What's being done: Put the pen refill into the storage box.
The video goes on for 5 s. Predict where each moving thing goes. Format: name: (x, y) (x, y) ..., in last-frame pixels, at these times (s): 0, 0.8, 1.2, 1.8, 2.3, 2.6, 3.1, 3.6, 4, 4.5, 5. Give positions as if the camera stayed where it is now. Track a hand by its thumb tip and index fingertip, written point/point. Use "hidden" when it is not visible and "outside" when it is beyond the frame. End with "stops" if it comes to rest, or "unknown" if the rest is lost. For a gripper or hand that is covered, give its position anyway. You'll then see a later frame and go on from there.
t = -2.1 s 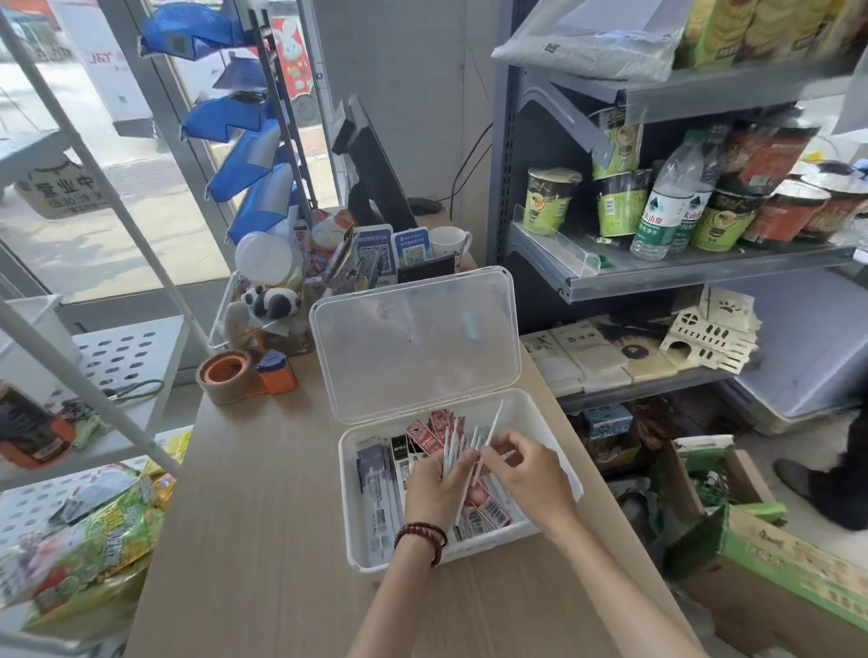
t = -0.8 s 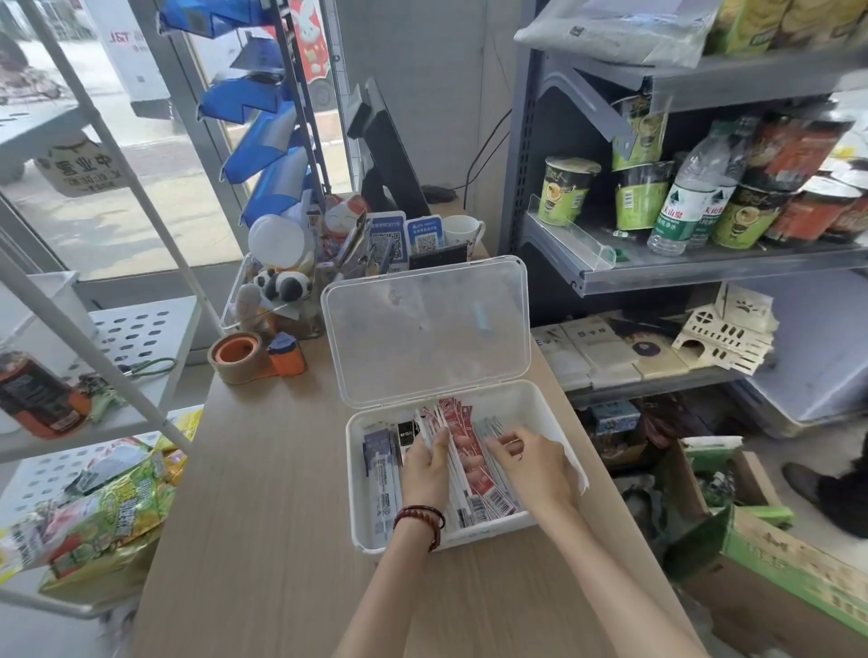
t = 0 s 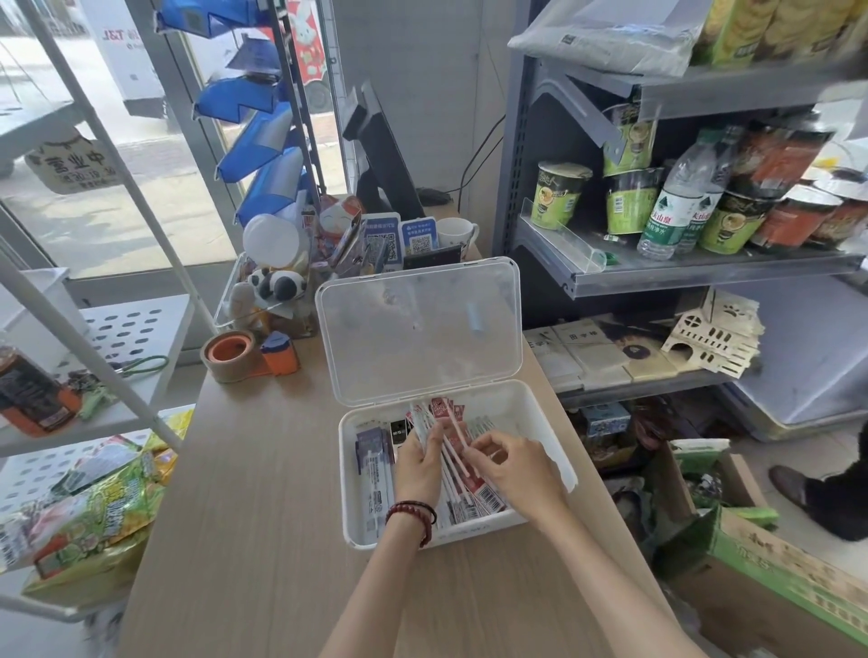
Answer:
bunch of white pen refills: (431, 438) (433, 437) (429, 445) (428, 443) (420, 437) (413, 436) (409, 441) (396, 442) (374, 450) stops
single white pen refill: hidden hidden (467, 436) (487, 432) (497, 446) hidden hidden hidden hidden hidden hidden
left hand: (443, 424)/(459, 428) (440, 418)/(460, 422) (439, 424)/(452, 417) (439, 423)/(453, 416) (429, 419)/(444, 413) (421, 416)/(435, 412) (411, 420)/(425, 414) (398, 413)/(412, 406) (381, 426)/(396, 419) stops
right hand: (463, 447)/(471, 455) (452, 448)/(467, 457) (466, 439)/(473, 452) (486, 433)/(489, 446) (500, 453)/(502, 461) (458, 443)/(474, 444) (451, 477)/(466, 462) (437, 474)/(451, 461) (430, 468)/(446, 473) (456, 445)/(465, 461) (454, 450)/(468, 452)

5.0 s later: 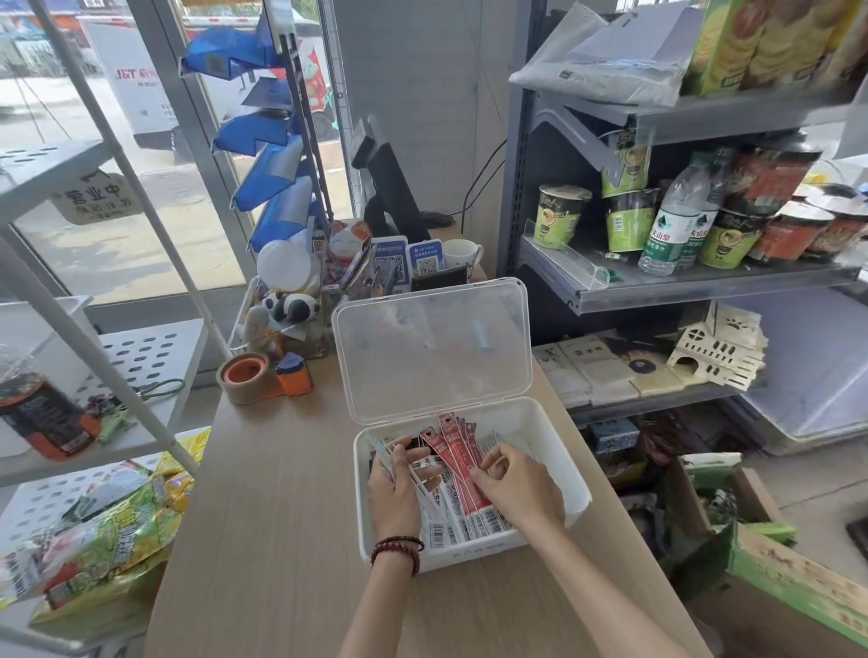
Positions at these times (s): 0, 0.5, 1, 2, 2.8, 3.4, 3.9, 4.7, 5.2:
bunch of white pen refills: (395, 468) (438, 455) (469, 445) (469, 453) (474, 449) (471, 450) (458, 450) (439, 449) (428, 454)
left hand: (401, 441)/(414, 440) (445, 433)/(466, 432) (472, 416)/(492, 421) (455, 410)/(486, 435) (473, 429)/(480, 450) (482, 454)/(486, 453) (473, 450)/(474, 464) (453, 440)/(454, 458) (438, 442)/(437, 468)
right hand: (469, 465)/(483, 467) (454, 478)/(463, 465) (462, 473)/(472, 479) (453, 476)/(445, 487) (459, 467)/(454, 473) (462, 473)/(466, 488) (491, 462)/(499, 449) (490, 474)/(495, 478) (496, 468)/(495, 467)

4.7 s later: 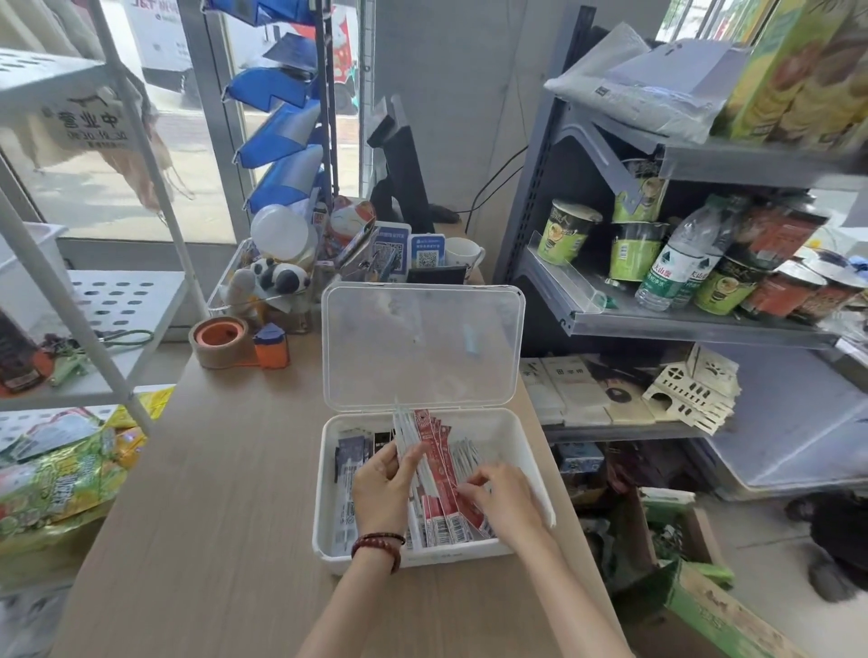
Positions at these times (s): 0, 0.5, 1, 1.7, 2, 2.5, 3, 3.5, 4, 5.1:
bunch of white pen refills: (411, 449) (399, 452) (403, 450) (408, 450) (398, 447) (426, 446) (428, 451) (423, 449) (437, 455) (435, 454)
left hand: (427, 442)/(425, 461) (411, 441)/(405, 467) (418, 443)/(414, 472) (425, 447)/(414, 477) (413, 438)/(418, 452) (442, 447)/(447, 447) (442, 452)/(450, 457) (438, 451)/(452, 455) (447, 457)/(458, 456) (448, 460)/(454, 465)
right hand: (457, 481)/(461, 486) (464, 476)/(464, 475) (444, 471)/(447, 466) (441, 488)/(443, 473) (442, 475)/(448, 465) (431, 477)/(448, 457) (473, 475)/(474, 471) (469, 471)/(469, 469) (447, 487)/(452, 476) (439, 482)/(445, 483)

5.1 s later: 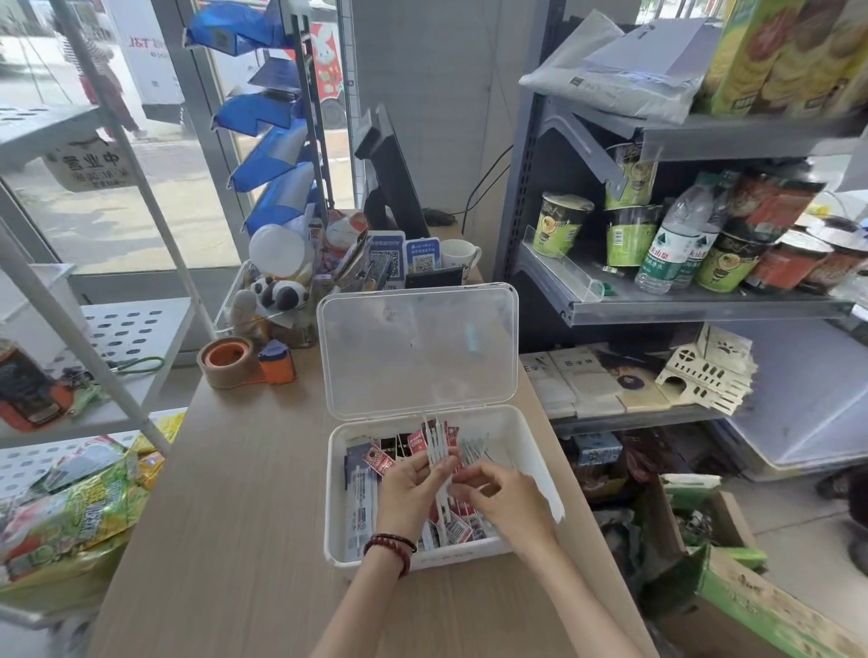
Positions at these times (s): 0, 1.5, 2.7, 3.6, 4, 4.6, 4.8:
right hand: (444, 482)/(451, 482) (440, 497)/(444, 489) (487, 472)/(492, 503) (462, 457)/(471, 474) (459, 475)/(466, 469) (478, 472)/(482, 480) (455, 463)/(465, 475)

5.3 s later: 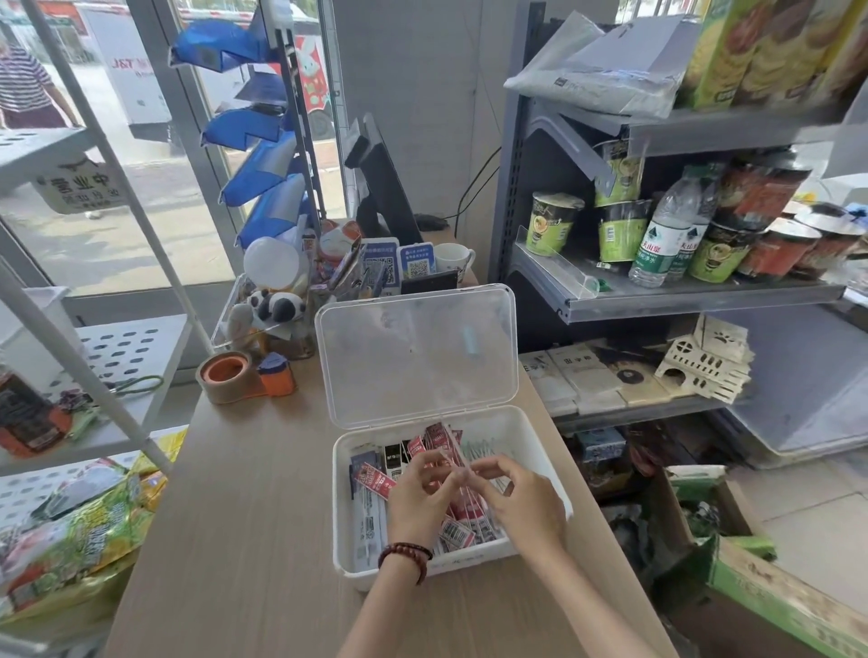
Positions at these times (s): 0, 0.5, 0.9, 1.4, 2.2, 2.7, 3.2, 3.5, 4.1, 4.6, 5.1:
red pen refill packet: (411, 503) (411, 503) (411, 503) (411, 503) (411, 503) (412, 518) (410, 473) (438, 464) (447, 479) stops
left hand: (464, 470)/(453, 460) (442, 455)/(437, 446) (448, 458)/(444, 452) (459, 462)/(456, 461) (407, 488)/(409, 476) (394, 492)/(400, 483) (390, 494)/(396, 486) (390, 494)/(396, 488) (390, 494)/(396, 489) (390, 491)/(396, 485) (402, 501)/(405, 497)
right hand: (459, 469)/(469, 471) (492, 480)/(494, 488) (479, 458)/(487, 473) (463, 472)/(467, 473) (457, 473)/(463, 474) (403, 502)/(420, 491) (419, 484)/(432, 491) (453, 478)/(464, 465) (449, 480)/(452, 473) (448, 484)/(445, 475) (437, 487)/(439, 477)

